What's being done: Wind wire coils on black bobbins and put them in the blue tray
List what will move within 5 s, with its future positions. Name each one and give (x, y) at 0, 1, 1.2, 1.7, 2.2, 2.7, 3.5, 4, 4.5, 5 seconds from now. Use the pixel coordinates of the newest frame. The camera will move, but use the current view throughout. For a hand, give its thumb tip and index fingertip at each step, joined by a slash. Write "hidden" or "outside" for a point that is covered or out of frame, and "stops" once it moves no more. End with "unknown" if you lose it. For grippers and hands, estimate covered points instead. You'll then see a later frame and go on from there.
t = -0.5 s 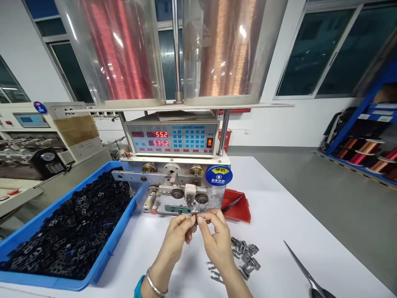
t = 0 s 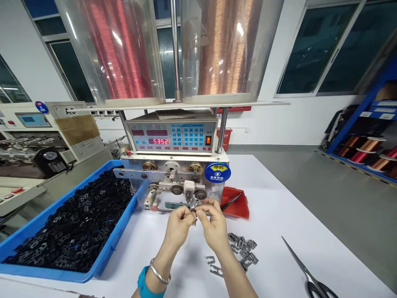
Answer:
left hand: (196, 213)/(189, 222) (183, 262)/(177, 275) (183, 264)/(176, 277) (180, 263)/(174, 275) stops
right hand: (197, 208)/(198, 211) (193, 227)/(197, 234) (220, 254)/(216, 258) (250, 272)/(244, 264) (236, 262)/(231, 254) (236, 251)/(229, 244) (232, 240)/(228, 235) (233, 246)/(224, 240) (237, 249)/(229, 239) (248, 257)/(239, 251)

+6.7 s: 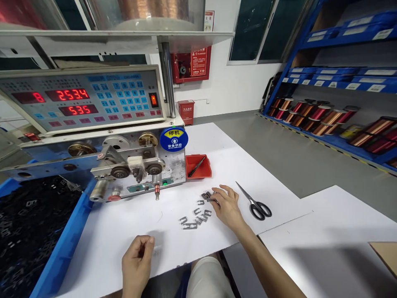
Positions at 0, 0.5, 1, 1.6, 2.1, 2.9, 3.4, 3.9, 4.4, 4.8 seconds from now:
bobbin wound with red wire: (157, 189) (157, 189) (157, 189) (157, 189) (155, 192) (158, 192) (161, 230) (165, 230) (164, 230) (167, 236)
U-shaped metal clip: hidden (215, 214) (218, 218) (215, 212) (215, 212) (215, 212) (215, 212) (215, 212) (214, 211) (187, 231)
left hand: (154, 236)/(152, 246) (155, 237)/(152, 246) (157, 236)/(153, 247) (155, 237)/(152, 250) (155, 180)/(155, 190) (156, 187)/(156, 194) (158, 231)/(161, 224) (164, 229)/(167, 218) (160, 232)/(163, 223) (166, 237)/(167, 226)
right hand: (215, 200)/(210, 200) (221, 218)/(218, 212) (223, 223)/(220, 217) (221, 211)/(220, 208) (152, 190)/(150, 199) (152, 178)/(156, 182) (162, 228)/(168, 230) (167, 222)/(160, 227) (220, 209)/(215, 207) (192, 232)/(189, 227)

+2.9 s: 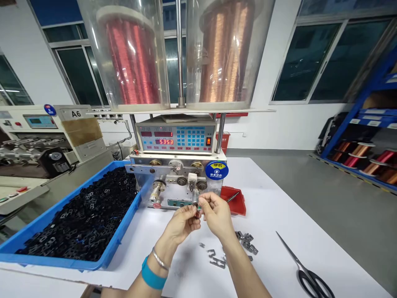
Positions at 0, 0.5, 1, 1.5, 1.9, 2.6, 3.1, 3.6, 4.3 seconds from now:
bobbin wound with red wire: (198, 210) (191, 249) (195, 251) (192, 251) (196, 258) (196, 259) (197, 257) (194, 251) (191, 244)
U-shaped metal clip: (248, 256) (248, 256) (248, 256) (246, 256) (219, 259) (203, 259) (202, 259) hidden hidden
left hand: (199, 205)/(196, 212) (191, 247)/(192, 243) (196, 249)/(197, 240) (191, 251)/(192, 244) (196, 257)/(197, 247) (197, 261)/(197, 250) (198, 258)/(199, 249) (195, 251)/(199, 250) (193, 249)/(195, 248)
right hand: (199, 197)/(199, 201) (194, 247)/(198, 252) (199, 244)/(191, 245) (254, 256)/(247, 252) (222, 263)/(220, 257) (204, 260)/(198, 255) (204, 261)/(201, 261) (195, 250)/(198, 247) (189, 247)/(193, 242)

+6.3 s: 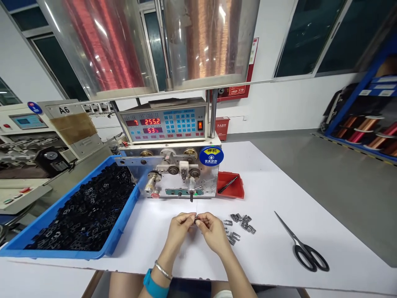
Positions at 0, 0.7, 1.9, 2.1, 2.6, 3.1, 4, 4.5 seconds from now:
bobbin wound with red wire: (196, 219) (198, 221) (199, 229) (196, 230) (198, 236) (201, 238) (185, 241) (185, 245)
black-handled scissors: (300, 245) (300, 245) (300, 245) (300, 245) (300, 245) (300, 245) (300, 245) (221, 239)
left hand: (196, 214)/(197, 215) (196, 216)/(197, 208) (203, 218)/(204, 222) (199, 218)/(200, 224) (206, 224)/(204, 230) (205, 226)/(205, 233) (194, 229)/(194, 236) (196, 234)/(195, 239)
right hand: (197, 220)/(195, 220) (201, 223)/(198, 222) (215, 212)/(214, 207) (281, 236)/(285, 238) (209, 224)/(206, 219) (219, 218)/(217, 216) unknown

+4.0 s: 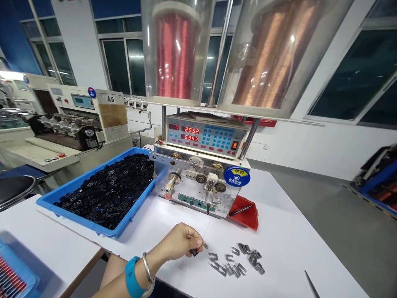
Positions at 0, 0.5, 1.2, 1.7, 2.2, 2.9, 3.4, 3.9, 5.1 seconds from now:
bobbin wound with red wire: (194, 251) (194, 254) (175, 239) (142, 228) (141, 234) (146, 234) stops
black-handled scissors: (311, 286) (231, 263) hidden hidden outside stops
empty black bobbin: hidden hidden hidden hidden hidden hidden (122, 201) (184, 250) (208, 217)
left hand: (206, 243)/(203, 250) (208, 247)/(204, 253) (183, 228)/(180, 235) (147, 225)/(147, 223) (143, 233)/(147, 228) (123, 203)/(121, 203) (129, 198)/(126, 199) (183, 251)/(182, 239) (212, 220)/(211, 214)

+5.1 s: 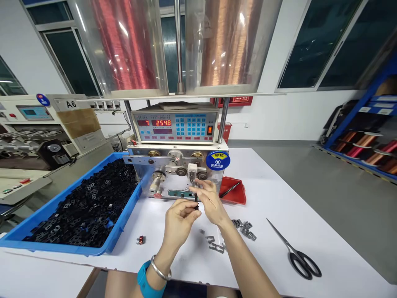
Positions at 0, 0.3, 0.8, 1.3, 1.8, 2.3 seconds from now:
empty black bobbin: (196, 207) (196, 199) stops
left hand: (200, 210)/(198, 204) (198, 201)/(196, 198) (195, 199)/(187, 190) (195, 198)/(187, 190) (193, 198)/(188, 190) (192, 201)/(187, 194)
right hand: (198, 189)/(188, 187) (205, 213)/(201, 214) (197, 209)/(196, 214) (196, 206)/(194, 215) (195, 204)/(193, 210) (217, 189)/(207, 192)

